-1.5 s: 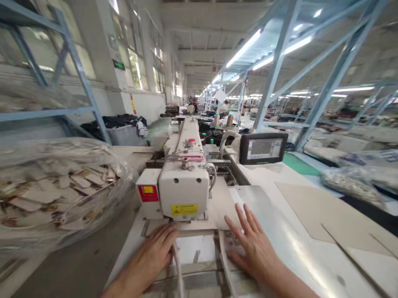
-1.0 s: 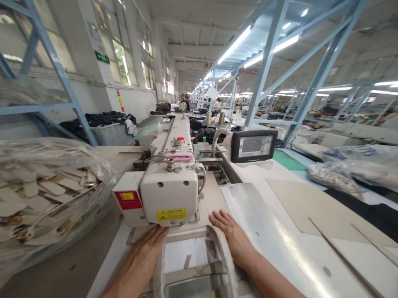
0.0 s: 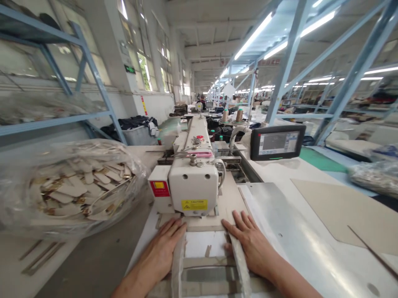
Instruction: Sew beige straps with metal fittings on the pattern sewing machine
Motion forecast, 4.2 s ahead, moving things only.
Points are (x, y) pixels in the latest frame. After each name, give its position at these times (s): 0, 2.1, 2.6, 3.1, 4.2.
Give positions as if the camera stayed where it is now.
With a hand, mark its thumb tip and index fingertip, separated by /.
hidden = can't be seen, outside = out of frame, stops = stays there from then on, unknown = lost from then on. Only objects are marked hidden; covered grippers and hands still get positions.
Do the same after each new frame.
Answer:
beige strap with gold fitting: hidden (92, 191) (166, 258) (209, 256) (209, 250)
left hand: (180, 241)/(186, 226) (104, 193)/(107, 200) (173, 281)/(175, 287) (216, 249)/(211, 255) (212, 235)/(209, 242)

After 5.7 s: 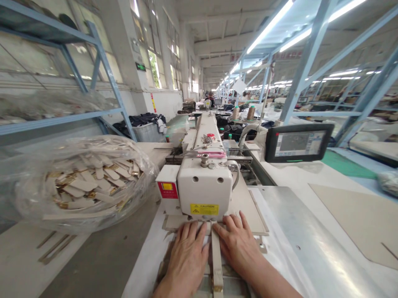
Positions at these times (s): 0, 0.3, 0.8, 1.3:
beige strap with gold fitting: (217, 263) (214, 265) (208, 268) (211, 271)
left hand: (200, 246)/(207, 227) (197, 251)/(205, 231) (192, 251)/(199, 232) (196, 250)/(200, 231)
right hand: (220, 238)/(213, 232) (218, 241)/(211, 237) (213, 243)/(206, 237) (216, 244)/(208, 233)

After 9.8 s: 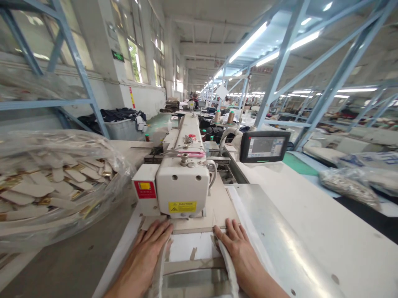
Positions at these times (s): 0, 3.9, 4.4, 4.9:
beige strap with gold fitting: hidden hidden (40, 240) (135, 279)
left hand: (164, 241)/(173, 227) (32, 211)/(31, 214) (25, 240)/(25, 233) (112, 284)/(115, 272)

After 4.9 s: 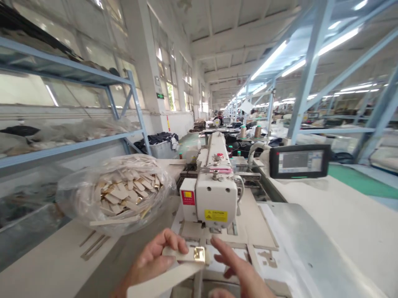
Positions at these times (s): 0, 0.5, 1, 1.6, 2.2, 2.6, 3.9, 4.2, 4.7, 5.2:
beige strap with gold fitting: (187, 261) (215, 270) (233, 275) (221, 254) (229, 257) (228, 256) (231, 286) (233, 283) (228, 279) (226, 277)
left hand: (174, 257)/(173, 252) (194, 261)/(213, 251) unknown
right hand: (220, 295)/(216, 251) outside/(228, 290) (243, 290)/(221, 261) (229, 288)/(217, 268) (234, 259)/(222, 238) (230, 243)/(223, 237) (235, 248)/(225, 237) (236, 247)/(226, 237) (231, 251)/(224, 241) (227, 253)/(221, 241)

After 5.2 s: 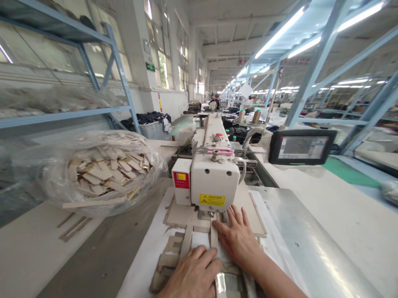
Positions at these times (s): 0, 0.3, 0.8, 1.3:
left hand: (216, 283)/(218, 271) (214, 285)/(213, 276) (210, 277)/(214, 263) (215, 271)/(219, 263)
right hand: (218, 234)/(213, 223) (219, 239)/(212, 228) (220, 235)/(211, 222) (235, 254)/(228, 235)

